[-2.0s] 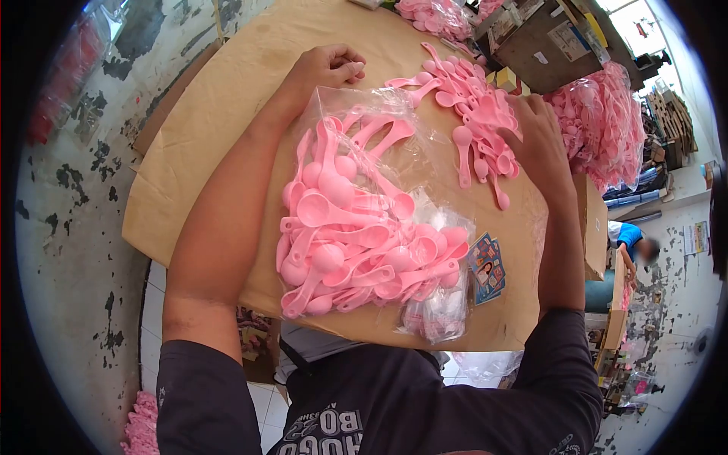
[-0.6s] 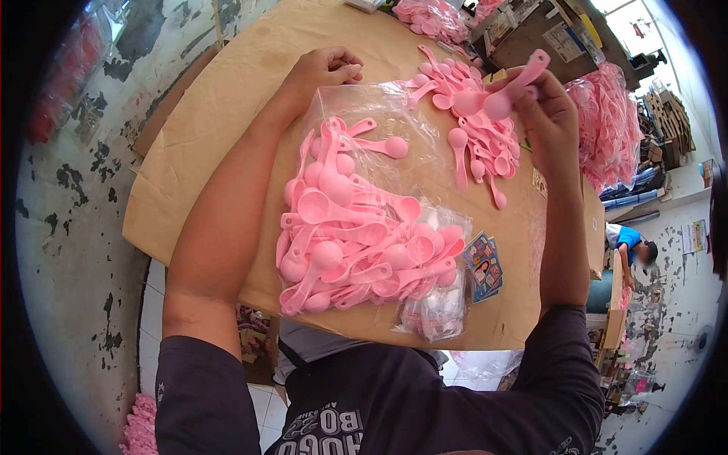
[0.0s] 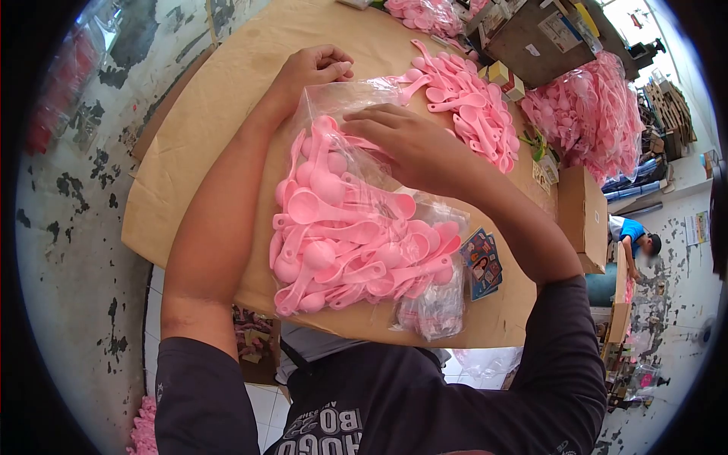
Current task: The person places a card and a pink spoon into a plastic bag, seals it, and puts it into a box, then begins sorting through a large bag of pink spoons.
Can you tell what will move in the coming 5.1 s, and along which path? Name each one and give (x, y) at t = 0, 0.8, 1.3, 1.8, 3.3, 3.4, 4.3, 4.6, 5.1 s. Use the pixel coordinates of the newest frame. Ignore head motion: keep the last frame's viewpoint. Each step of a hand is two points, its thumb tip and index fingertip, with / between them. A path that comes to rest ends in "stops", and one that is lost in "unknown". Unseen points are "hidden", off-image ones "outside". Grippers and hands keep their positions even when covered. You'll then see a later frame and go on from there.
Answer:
small bunch of pink spoons: (362, 142) (444, 107) hidden hidden hidden hidden hidden hidden hidden
pink plastic spoon: hidden (340, 140) (358, 133) (378, 125) hidden hidden hidden hidden hidden
right hand: (370, 150)/(351, 126) (461, 117)/(461, 111) (362, 150)/(341, 133) (414, 132)/(397, 119) (345, 175)/(339, 167) (354, 174)/(347, 165) (388, 187)/(383, 167) (407, 179)/(409, 169) (395, 199)/(394, 180)

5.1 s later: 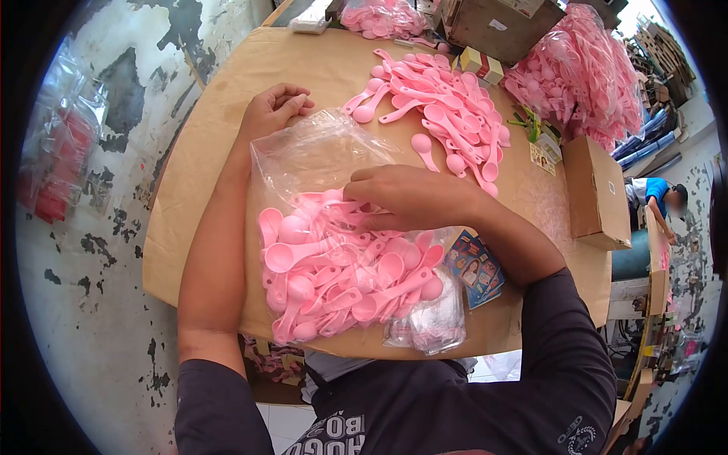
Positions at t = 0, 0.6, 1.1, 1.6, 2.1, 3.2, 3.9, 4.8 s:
small bunch of pink spoons: (341, 202) (337, 200) (334, 206) (350, 189) (342, 202) (390, 74) (371, 116) (371, 116)
right hand: (362, 221)/(361, 201) (362, 205)/(354, 189) (355, 216)/(355, 202) (376, 185)/(372, 175) (364, 204)/(361, 189) (404, 81)/(404, 59) (370, 224)/(364, 200) (359, 234)/(334, 210)

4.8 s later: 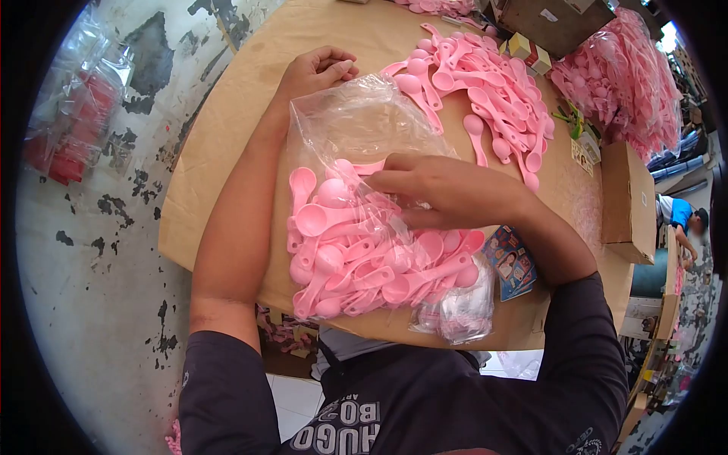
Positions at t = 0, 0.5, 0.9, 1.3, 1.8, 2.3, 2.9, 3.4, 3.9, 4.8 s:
small bunch of pink spoons: (381, 199) (400, 186) (424, 119) (429, 103) (459, 74) hidden hidden hidden hidden hidden
small bunch of pink spoons: hidden hidden hidden (392, 178) (392, 178) (384, 190) (465, 84) hidden hidden hidden
small bunch of pink spoons: hidden hidden hidden hidden hidden hidden hidden (424, 228) (424, 238) (422, 208)
right hand: (401, 209)/(376, 180) (416, 200)/(407, 176) (444, 129)/(455, 117) (446, 111)/(458, 107) (479, 62)/(478, 51) (407, 194)/(380, 162) (480, 106)/(463, 74) (425, 230)/(406, 205) (430, 256)/(402, 225) (427, 203)/(416, 191)

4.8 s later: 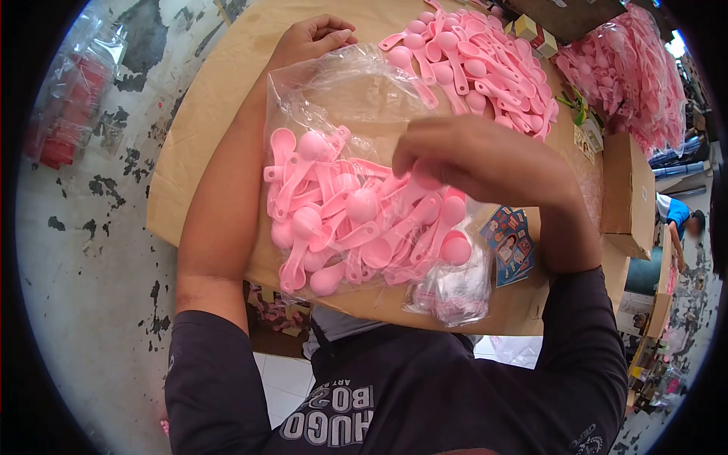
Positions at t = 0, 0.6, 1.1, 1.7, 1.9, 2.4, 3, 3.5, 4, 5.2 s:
pink plastic spoon: hidden hidden (416, 236) (412, 235) (428, 206) hidden hidden hidden hidden hidden
small bunch of pink spoons: hidden hidden hidden hidden hidden (426, 226) (421, 235) (422, 229) (426, 206) hidden
right hand: (426, 175)/(415, 161) (449, 186)/(443, 164) (465, 91)/(466, 63) (442, 209)/(440, 205) (454, 183)/(455, 176) (471, 172)/(461, 158) (439, 220)/(440, 216) (449, 213)/(439, 205) (459, 193)/(444, 177) (460, 226)/(446, 209)

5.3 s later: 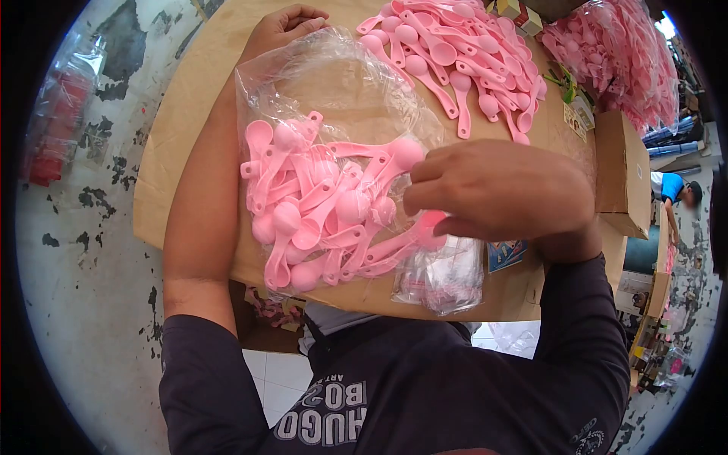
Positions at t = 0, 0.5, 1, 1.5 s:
small bunch of pink spoons: (407, 242) (391, 251) (391, 247) (414, 139)
right hand: (443, 219)/(426, 202) (421, 234)/(411, 221) (419, 227)/(416, 224) (453, 131)/(441, 121)

